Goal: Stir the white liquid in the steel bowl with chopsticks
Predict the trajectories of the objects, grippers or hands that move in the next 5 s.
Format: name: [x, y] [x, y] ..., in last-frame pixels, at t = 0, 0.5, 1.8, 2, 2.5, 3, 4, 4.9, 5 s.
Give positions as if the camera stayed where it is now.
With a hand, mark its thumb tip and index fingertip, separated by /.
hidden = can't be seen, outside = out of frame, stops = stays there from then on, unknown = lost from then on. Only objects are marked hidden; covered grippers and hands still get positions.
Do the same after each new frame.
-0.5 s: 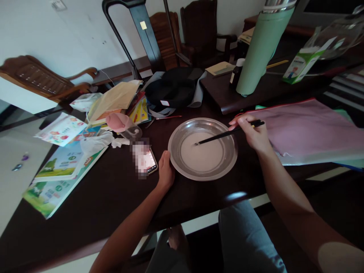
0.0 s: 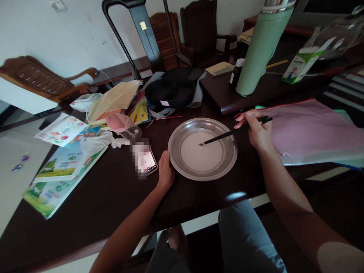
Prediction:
pair of black chopsticks: [237, 131] [240, 134] [240, 135] [233, 132] [239, 133] [238, 137] [228, 139] [230, 133] [238, 133]
right hand: [246, 112]/[236, 121] [251, 112]/[239, 121] [248, 113]/[237, 122] [242, 116]/[233, 123] [249, 112]/[238, 120] [246, 114]/[235, 122] [234, 123]/[228, 129] [237, 118]/[230, 125] [246, 113]/[235, 122]

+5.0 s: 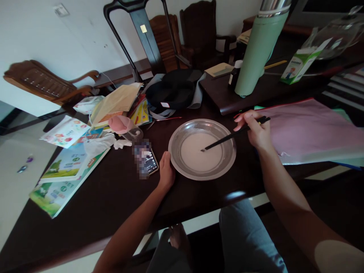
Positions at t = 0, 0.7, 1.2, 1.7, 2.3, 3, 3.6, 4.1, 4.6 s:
pair of black chopsticks: [237, 133] [232, 132] [238, 133] [233, 139] [232, 132] [228, 138] [237, 133] [238, 136] [231, 138]
right hand: [244, 114]/[234, 123] [239, 117]/[231, 124] [246, 113]/[236, 122] [239, 118]/[231, 126] [239, 118]/[231, 124] [235, 121]/[228, 127] [247, 113]/[236, 121] [245, 113]/[235, 122] [237, 119]/[230, 126]

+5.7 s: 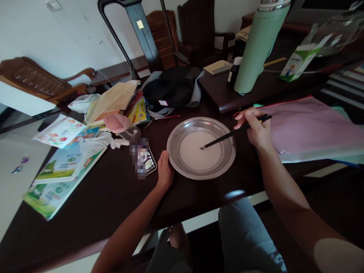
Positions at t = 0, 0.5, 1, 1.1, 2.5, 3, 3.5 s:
pair of black chopsticks: [237, 131] [236, 135] [228, 136] [227, 134] [236, 131] [237, 132] [232, 135]
right hand: [245, 112]/[234, 120] [244, 112]/[233, 121] [235, 117]/[228, 125] [234, 118]/[228, 125] [246, 109]/[236, 120] [245, 110]/[235, 120] [238, 114]/[230, 123]

